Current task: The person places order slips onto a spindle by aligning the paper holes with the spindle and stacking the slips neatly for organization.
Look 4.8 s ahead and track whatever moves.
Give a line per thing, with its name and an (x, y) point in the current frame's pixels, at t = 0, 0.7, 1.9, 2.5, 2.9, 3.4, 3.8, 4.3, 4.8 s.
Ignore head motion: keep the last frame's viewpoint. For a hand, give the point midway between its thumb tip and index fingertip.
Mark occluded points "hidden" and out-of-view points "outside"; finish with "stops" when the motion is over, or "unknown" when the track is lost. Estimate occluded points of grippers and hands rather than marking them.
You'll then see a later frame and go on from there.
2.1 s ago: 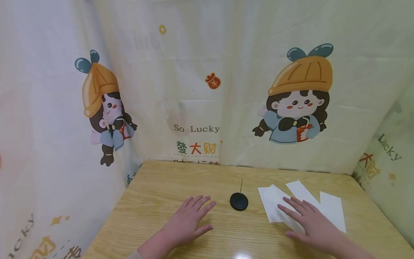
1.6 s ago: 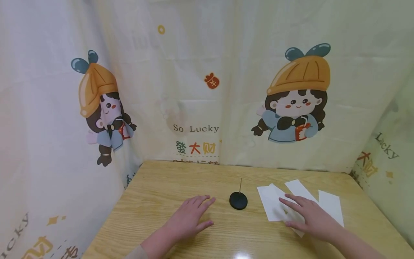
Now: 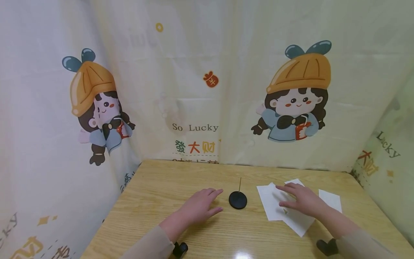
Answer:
left hand: (222, 202) (224, 199) (231, 200) (234, 200) stops
right hand: (280, 199) (275, 194) (271, 193) (272, 194) (273, 194) (274, 193) (275, 192) (279, 189) (281, 187)

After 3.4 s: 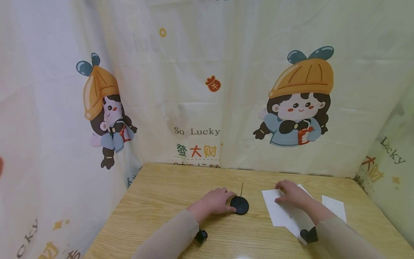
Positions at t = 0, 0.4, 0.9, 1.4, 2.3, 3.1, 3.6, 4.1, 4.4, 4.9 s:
white paper order slip: (276, 208) (277, 208) (278, 206) (279, 206) (276, 205) (268, 203) (262, 201) (258, 200) stops
left hand: (237, 206) (237, 207) (237, 207) (237, 207) (237, 207) (236, 207) (236, 207) (236, 208) (235, 205) (234, 197)
right hand: (277, 199) (278, 197) (281, 194) (283, 192) (280, 189) (273, 186) (268, 184) (264, 183) stops

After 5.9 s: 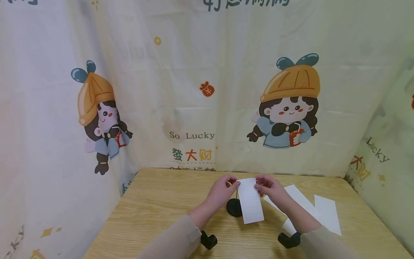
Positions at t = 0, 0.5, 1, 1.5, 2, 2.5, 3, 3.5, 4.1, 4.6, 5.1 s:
right hand: (255, 183) (255, 184) (254, 184) (254, 184) (254, 187) (254, 189) (253, 192) (255, 198) (255, 200) stops

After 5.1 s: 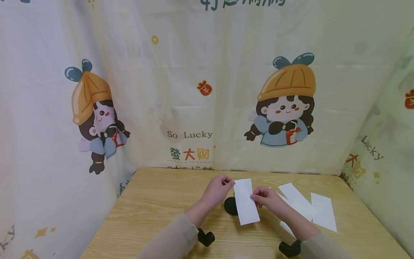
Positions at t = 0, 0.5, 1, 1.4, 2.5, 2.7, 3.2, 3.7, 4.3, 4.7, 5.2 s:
white paper order slip: (246, 201) (246, 204) (246, 207) (245, 208) (246, 215) (247, 216) (246, 219) stops
left hand: (235, 185) (234, 188) (233, 190) (233, 192) (233, 200) (232, 201) (231, 205) (231, 207) stops
right hand: (253, 200) (252, 202) (252, 204) (252, 206) (253, 213) (253, 215) (253, 219) (253, 220) (254, 219) (258, 216) (278, 212)

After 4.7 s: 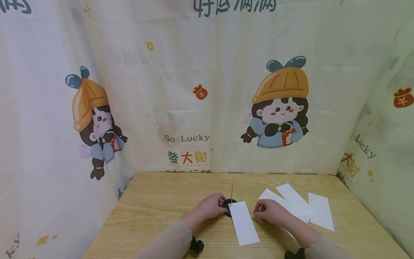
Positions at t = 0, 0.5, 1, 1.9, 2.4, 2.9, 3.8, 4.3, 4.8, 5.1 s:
white paper order slip: (298, 214) (298, 214) (298, 214) (298, 214) (293, 220) (293, 221) (296, 223) (298, 224) (296, 222) (295, 223)
right hand: (256, 217) (276, 213) (296, 212) (307, 214) (306, 216) (306, 216) (305, 213) (305, 212) (307, 209) (304, 206)

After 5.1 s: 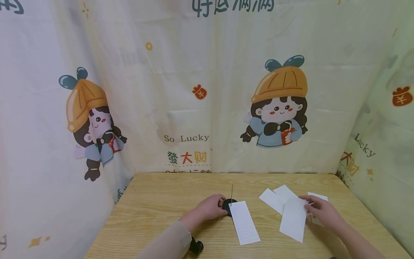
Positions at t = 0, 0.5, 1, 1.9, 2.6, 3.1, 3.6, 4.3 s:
white paper order slip: (294, 219) (290, 217) (288, 216) (277, 210) (260, 206) (247, 205) stops
left hand: (227, 210) (227, 210) (227, 210) (227, 210) (227, 211) (227, 211) (227, 210) (230, 186)
right hand: (304, 205) (300, 203) (296, 199) (283, 190) (264, 187) (251, 185) (247, 185) (247, 183)

